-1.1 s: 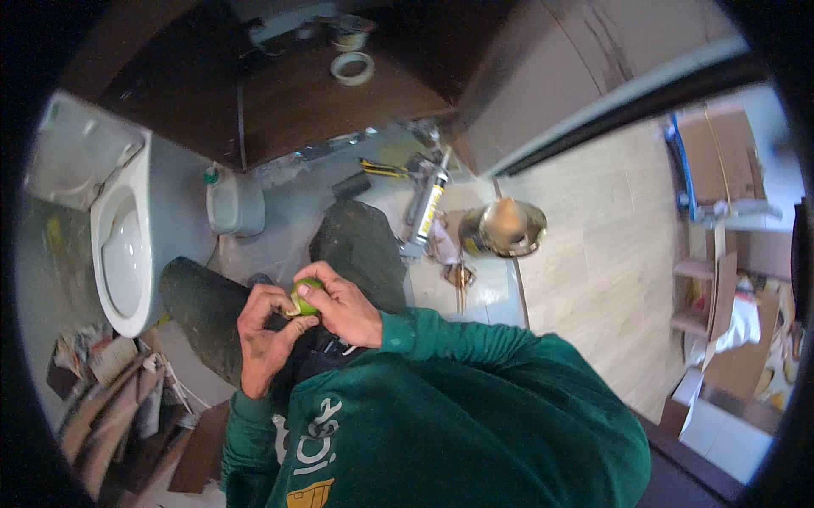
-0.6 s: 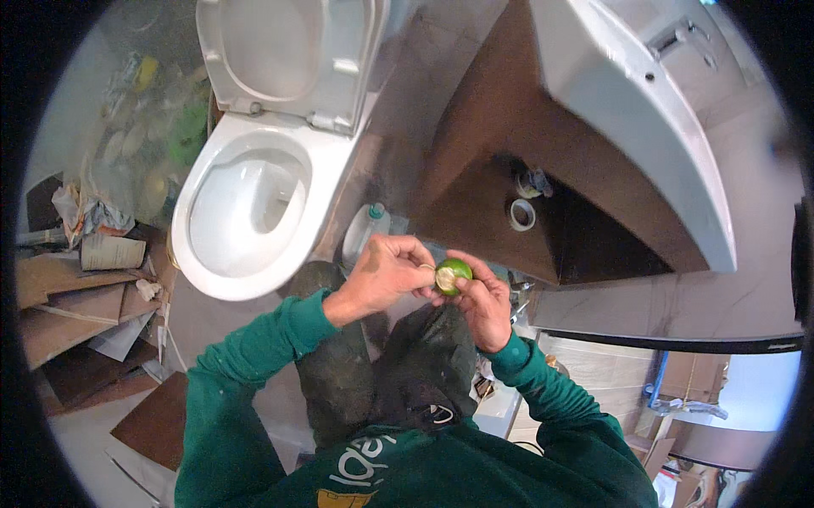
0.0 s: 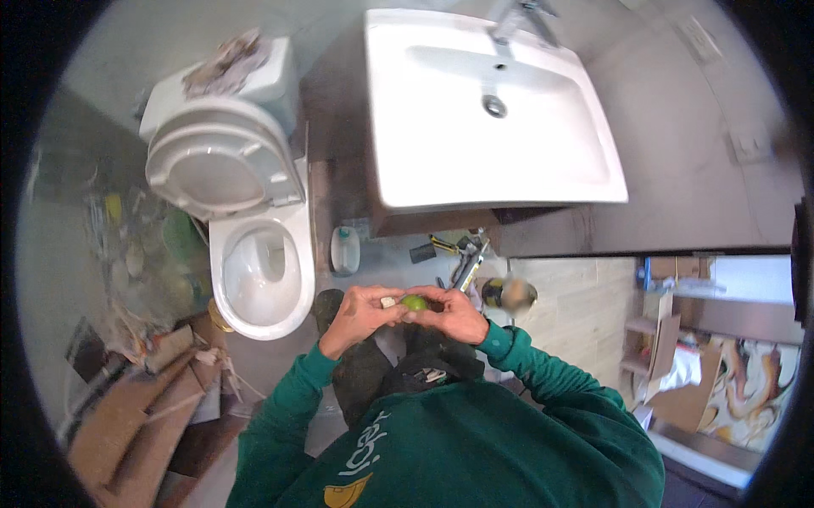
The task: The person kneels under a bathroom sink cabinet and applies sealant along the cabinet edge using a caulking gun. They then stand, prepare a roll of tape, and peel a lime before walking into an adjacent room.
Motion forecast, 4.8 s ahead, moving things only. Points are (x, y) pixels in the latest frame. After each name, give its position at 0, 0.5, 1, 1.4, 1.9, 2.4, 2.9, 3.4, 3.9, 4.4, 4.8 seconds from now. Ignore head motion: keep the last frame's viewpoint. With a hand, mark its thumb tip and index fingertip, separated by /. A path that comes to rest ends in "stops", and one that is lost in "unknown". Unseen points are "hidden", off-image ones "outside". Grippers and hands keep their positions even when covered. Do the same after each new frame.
green lime: (413, 304) (524, 344) (610, 371) (637, 355) (630, 337) (637, 338) (659, 344) (687, 360) (704, 347) (712, 359) (707, 384)
left hand: (401, 307)/(402, 297) (504, 331)/(507, 330) (610, 364)/(603, 361) (643, 341)/(633, 346) (628, 325)/(617, 330) (640, 328)/(635, 331) (663, 335)/(657, 335) (693, 350)/(687, 354) (710, 343)/(705, 347) (716, 354)/(712, 357) (711, 382)/(707, 381)
right hand: (414, 314)/(409, 296) (535, 360)/(519, 334) (617, 385)/(612, 355) (638, 358)/(641, 340) (640, 341)/(642, 321) (641, 340)/(643, 324) (663, 346)/(658, 336) (689, 363)/(687, 356) (705, 347)/(701, 343) (714, 360)/(710, 361) (708, 384)/(704, 384)

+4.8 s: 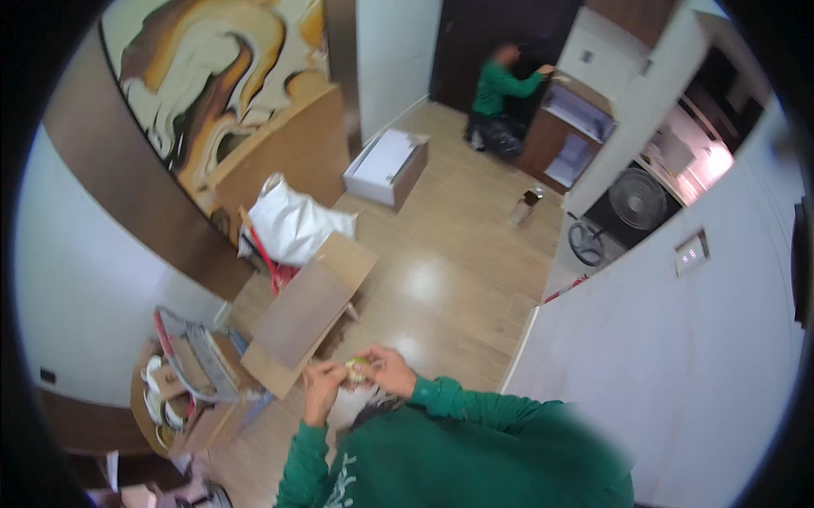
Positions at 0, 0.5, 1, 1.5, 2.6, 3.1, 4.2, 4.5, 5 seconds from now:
green lime: (357, 370) (391, 249) (424, 177) (410, 146) (350, 128) stops
left hand: (346, 367)/(350, 372) (380, 248)/(387, 250) (417, 171)/(417, 179) (376, 169)/(378, 168) (345, 128)/(345, 133) (361, 122)/(356, 130) (365, 118)/(357, 127) (364, 119)/(358, 124) (360, 123)/(354, 130)
right hand: (355, 366)/(354, 358) (396, 237)/(394, 240) (420, 168)/(423, 173) (404, 137)/(401, 145) (347, 125)/(344, 131) (355, 120)/(351, 128) (358, 119)/(349, 128) (361, 124)/(352, 129) (354, 122)/(347, 129)

